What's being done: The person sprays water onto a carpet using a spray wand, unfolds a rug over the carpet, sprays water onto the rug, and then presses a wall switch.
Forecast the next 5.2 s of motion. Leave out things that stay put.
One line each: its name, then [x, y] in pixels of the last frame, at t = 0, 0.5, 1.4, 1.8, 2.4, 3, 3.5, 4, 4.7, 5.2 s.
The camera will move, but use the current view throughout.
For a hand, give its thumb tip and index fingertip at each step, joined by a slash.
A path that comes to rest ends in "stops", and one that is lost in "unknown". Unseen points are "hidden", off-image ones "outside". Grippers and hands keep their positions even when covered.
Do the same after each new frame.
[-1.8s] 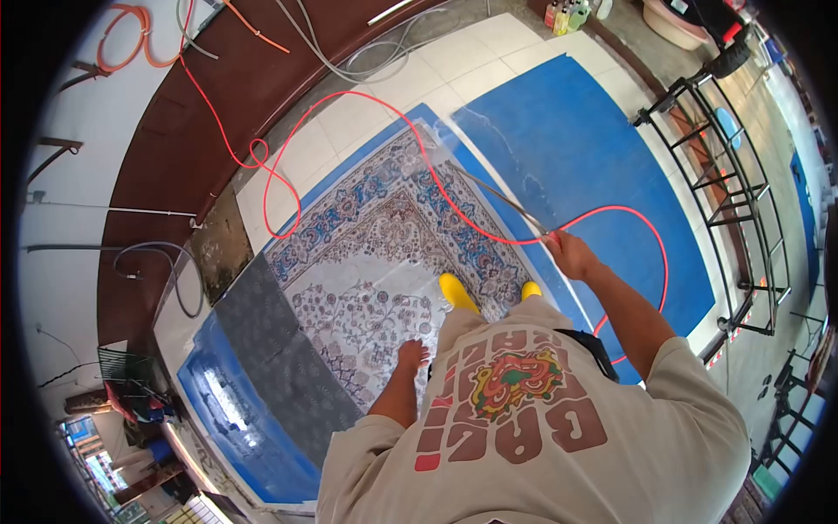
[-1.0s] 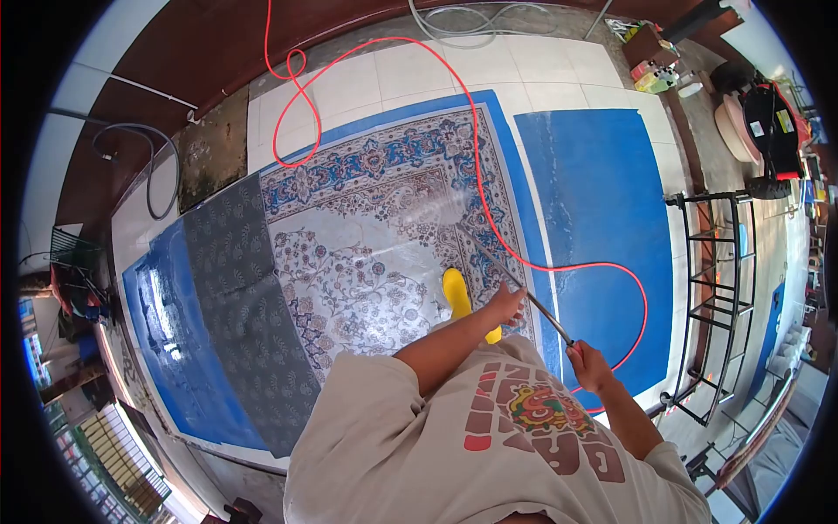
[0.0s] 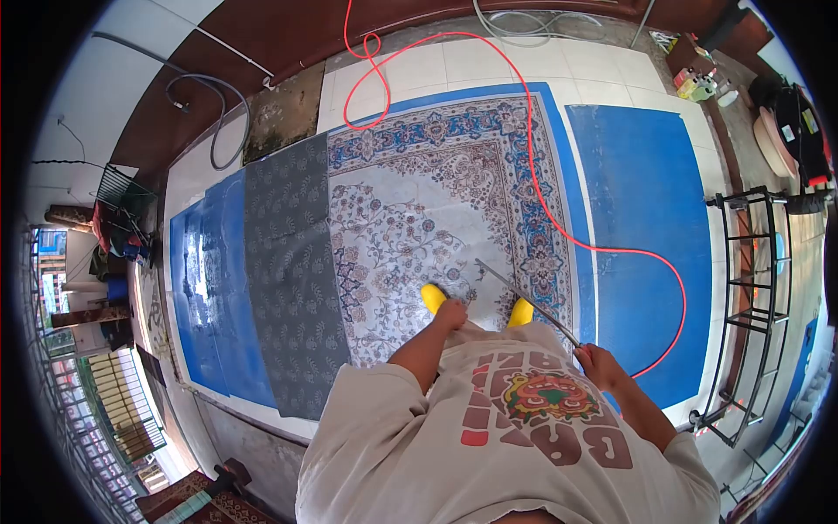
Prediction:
metal spray wand with red handle: [537, 308] [419, 225] [323, 154] [306, 117] [292, 98] [316, 49] [349, 35] [338, 34] [298, 17] [287, 34]
long red hose: [530, 138] [428, 110] [393, 59] [374, 32] [332, 21] outside outside outside outside outside
left hand: [463, 308]/[467, 307] [368, 324]/[373, 325] [281, 226]/[285, 228] [269, 194]/[273, 199] [247, 148]/[250, 151] [267, 98]/[270, 101] [272, 4]/[273, 2] unknown
right hand: [578, 352]/[582, 358] [458, 267]/[473, 278] [334, 161]/[352, 174] [313, 123]/[328, 134] [288, 106]/[295, 116] [309, 61]/[314, 69] [343, 51]/[346, 58] [337, 35]/[343, 44] [299, 6]/[306, 8] [291, 28]/[295, 32]

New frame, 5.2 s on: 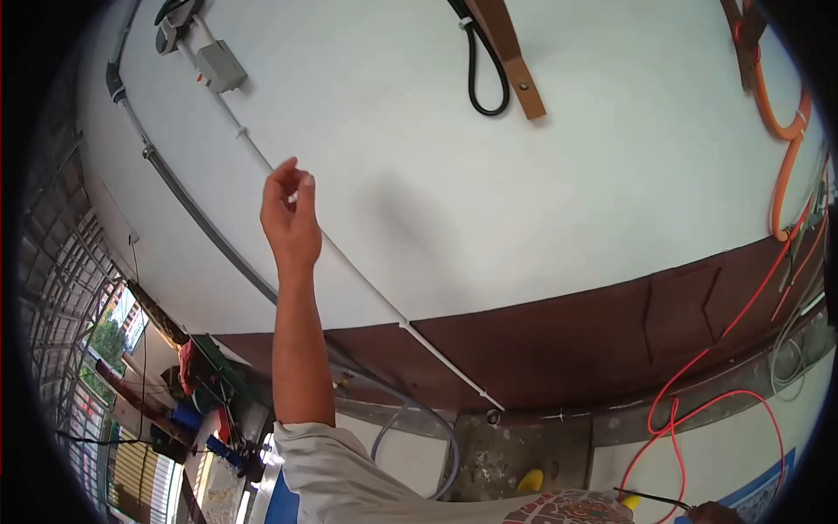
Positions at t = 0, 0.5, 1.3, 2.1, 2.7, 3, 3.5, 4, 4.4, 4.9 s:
metal spray wand with red handle: [663, 499] [607, 504] [593, 523] [483, 427] [525, 377] [623, 366] [659, 348] [627, 337] [611, 360] [611, 360]
long red hose: [759, 398] [769, 423] hidden hidden [701, 446] [684, 430] [693, 423] [681, 427] [681, 439] [681, 439]
left hand: [309, 178]/[298, 163] [261, 76]/[250, 72] outside/[618, 516] [516, 466]/[507, 448] [541, 391]/[532, 392] [625, 372]/[617, 369] [708, 318]/[693, 321] [666, 337]/[659, 328] [716, 413]/[724, 398] unknown
right hand: [689, 512]/[691, 521] outside outside unknown

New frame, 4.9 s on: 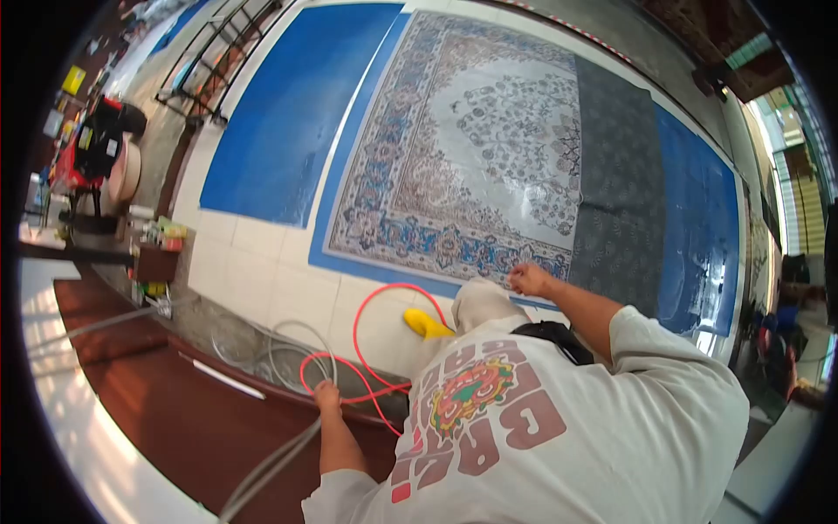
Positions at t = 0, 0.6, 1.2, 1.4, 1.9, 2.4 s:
left hand: [332, 381]/[334, 381] [338, 238]/[339, 237] [375, 141]/[369, 148] [454, 182]/[449, 185] [596, 231]/[587, 228] [645, 231]/[641, 231]
right hand: [508, 279]/[510, 280] [473, 240]/[476, 249] [433, 332]/[426, 337] [475, 348]/[472, 348] [584, 369]/[579, 370] [675, 334]/[670, 336]

